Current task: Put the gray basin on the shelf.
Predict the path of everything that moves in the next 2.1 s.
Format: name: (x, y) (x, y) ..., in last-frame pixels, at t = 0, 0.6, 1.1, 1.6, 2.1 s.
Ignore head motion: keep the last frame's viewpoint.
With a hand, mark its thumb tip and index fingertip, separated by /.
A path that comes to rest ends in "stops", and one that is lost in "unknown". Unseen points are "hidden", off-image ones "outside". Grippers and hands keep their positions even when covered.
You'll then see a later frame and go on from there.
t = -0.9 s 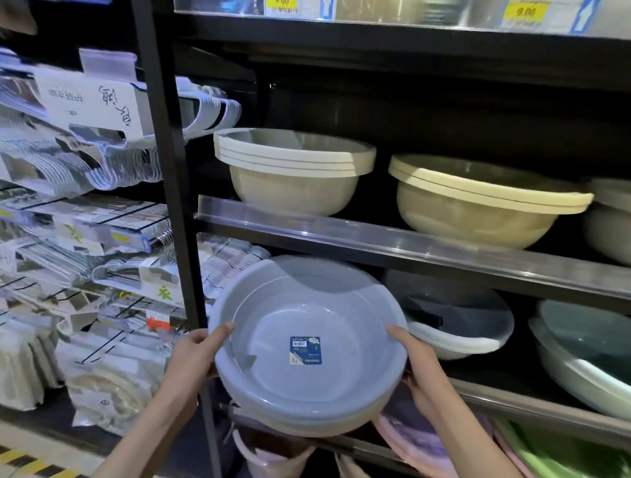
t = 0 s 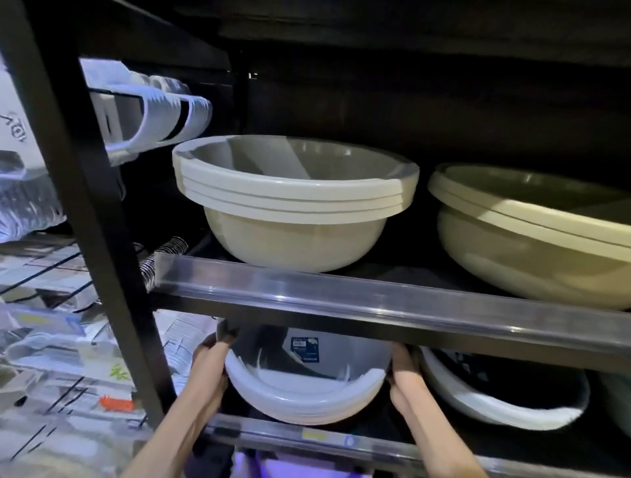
left hand: (236, 341)/(243, 340) (239, 351)/(238, 348) (243, 374)/(236, 353) (252, 356)/(245, 356) (244, 380)/(233, 354)
right hand: (381, 334)/(385, 339) (369, 346)/(378, 346) (367, 372)/(365, 371) (367, 357)/(371, 349) (370, 371)/(379, 363)

